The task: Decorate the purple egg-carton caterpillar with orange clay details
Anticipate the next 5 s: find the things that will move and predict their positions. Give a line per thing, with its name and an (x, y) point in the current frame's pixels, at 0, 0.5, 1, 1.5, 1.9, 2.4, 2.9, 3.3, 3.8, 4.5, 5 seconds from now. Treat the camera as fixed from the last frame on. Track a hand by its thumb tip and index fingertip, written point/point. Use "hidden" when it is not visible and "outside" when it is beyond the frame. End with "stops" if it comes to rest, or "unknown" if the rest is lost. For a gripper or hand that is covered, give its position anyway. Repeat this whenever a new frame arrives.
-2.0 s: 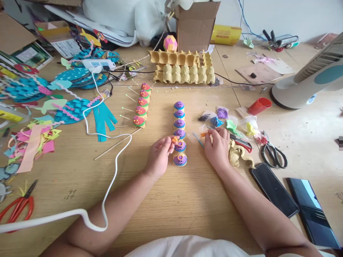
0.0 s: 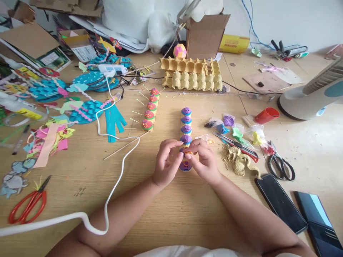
small piece of orange clay: (186, 150) (188, 154) (187, 147) (196, 143) (190, 147) (191, 145) (190, 145) (188, 148) (189, 150) (188, 149) (189, 143)
left hand: (181, 153)/(183, 144) (190, 157)/(190, 154) (178, 145)/(179, 142) (176, 142)/(179, 140) (178, 144)/(181, 142) (179, 144)/(182, 142) (180, 145)/(182, 143) (187, 150)/(187, 145) (186, 150)/(187, 148) (180, 145)/(182, 151) (183, 148)/(184, 145)
right hand: (186, 154)/(184, 153) (188, 156)/(192, 158) (188, 149)/(188, 145) (197, 140)/(197, 153) (192, 142)/(191, 146) (192, 142)/(192, 144) (191, 143)/(191, 145) (191, 144)/(189, 148) (189, 152)/(186, 157) (193, 146)/(188, 158) (187, 147)/(185, 139)

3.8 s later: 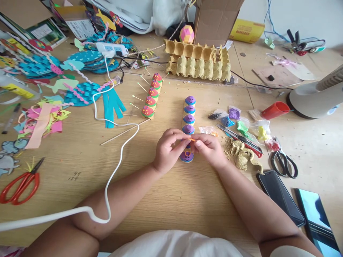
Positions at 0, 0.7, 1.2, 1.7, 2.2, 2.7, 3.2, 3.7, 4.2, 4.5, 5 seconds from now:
small piece of orange clay: (192, 140) (192, 139) (193, 133) (191, 139) (190, 140) (196, 135) (191, 136) (190, 137) (191, 138) (191, 138) (196, 133)
left hand: (189, 140)/(190, 138) (183, 134)/(185, 141) (186, 137)/(187, 134) (189, 139)/(189, 134) (189, 140)/(189, 140) (186, 137)/(187, 132) (188, 140)/(187, 131) (190, 141)/(189, 130) (191, 142)/(191, 133) (188, 139)/(189, 139) (184, 137)/(184, 130)
right hand: (193, 141)/(188, 147) (198, 136)/(191, 148) (191, 136)/(188, 129) (190, 139)/(190, 140) (190, 141)/(188, 141) (206, 127)/(201, 133) (199, 131)/(194, 136) (190, 138)/(189, 140) (196, 131)/(193, 143) (194, 135)/(191, 146) (198, 130)/(202, 144)

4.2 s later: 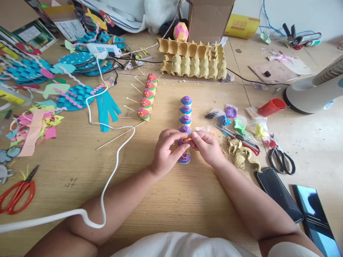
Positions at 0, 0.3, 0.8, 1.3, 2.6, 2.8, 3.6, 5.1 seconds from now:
small piece of orange clay: (187, 139) (187, 140) (192, 134) (193, 134) (193, 133) (192, 135) (188, 137) (188, 139)
left hand: (188, 144)/(187, 134) (184, 141)/(185, 140) (180, 139)/(180, 131) (178, 136)/(179, 132) (178, 136)/(179, 132) (179, 136)/(180, 133) (183, 139)/(184, 139) (185, 140)/(185, 140)
right hand: (191, 132)/(189, 144) (189, 136)/(187, 147) (194, 131)/(198, 145) (199, 128)/(202, 144) (197, 129)/(192, 138) (196, 129)/(190, 142) (194, 135)/(185, 134) (192, 137)/(188, 141)

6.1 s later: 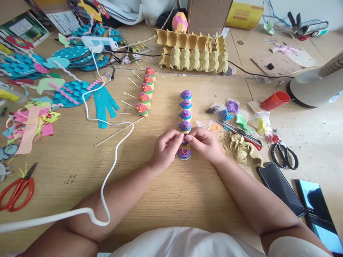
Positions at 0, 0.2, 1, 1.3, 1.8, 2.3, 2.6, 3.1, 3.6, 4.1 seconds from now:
left hand: (184, 134)/(184, 143) (182, 132)/(181, 146) (188, 138)/(186, 135) (187, 136)/(186, 135) (185, 135)/(185, 137) (178, 131)/(182, 140) (187, 140)/(184, 133) (184, 135)/(182, 139) (181, 132)/(179, 138) (174, 128)/(182, 133)
right hand: (185, 138)/(188, 142) (186, 136)/(191, 146) (193, 129)/(191, 144) (197, 129)/(188, 131) (186, 139)/(186, 130) (186, 136)/(185, 139) (188, 133)/(188, 141) (198, 128)/(186, 142) (183, 140)/(181, 133) (190, 129)/(189, 139)

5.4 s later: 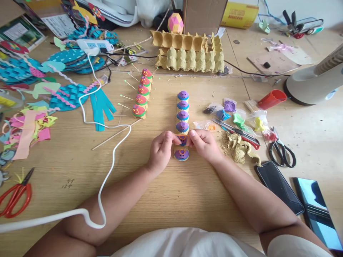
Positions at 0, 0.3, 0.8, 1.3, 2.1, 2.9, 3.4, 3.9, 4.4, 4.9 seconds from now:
left hand: (169, 131)/(178, 144) (172, 132)/(175, 137) (184, 139)/(184, 139) (187, 142)/(185, 137) (185, 140)/(184, 137) (183, 138)/(182, 137) (186, 141)/(184, 130) (187, 148)/(187, 138) (180, 135)/(183, 139) (178, 136)/(184, 141)
right hand: (188, 131)/(188, 147) (194, 127)/(189, 144) (192, 133)/(188, 149) (191, 133)/(189, 147) (191, 133)/(191, 146) (182, 139)/(184, 135) (187, 133)/(191, 139) (188, 132)/(194, 143) (193, 135)/(184, 134) (182, 139)/(182, 137)

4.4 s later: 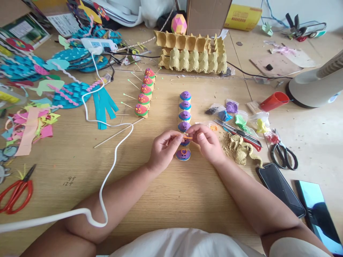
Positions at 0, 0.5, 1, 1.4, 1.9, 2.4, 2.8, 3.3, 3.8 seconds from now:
small piece of orange clay: (188, 138) (186, 137) (184, 137) (187, 138) (188, 138) (186, 134) (183, 133) (184, 133) (190, 141)
left hand: (182, 135)/(185, 139) (180, 136)/(186, 141) (174, 132)/(185, 135) (185, 143)/(187, 134) (182, 138)/(185, 138) (179, 135)/(181, 136) (174, 132)/(182, 137) (171, 130)/(179, 123) (189, 145)/(189, 137)
right hand: (196, 135)/(187, 135) (184, 139)/(184, 137) (188, 135)/(189, 141) (188, 135)/(189, 144) (193, 134)/(187, 147) (184, 138)/(184, 143) (187, 137)/(181, 146) (191, 135)/(183, 147) (192, 135)/(187, 149)

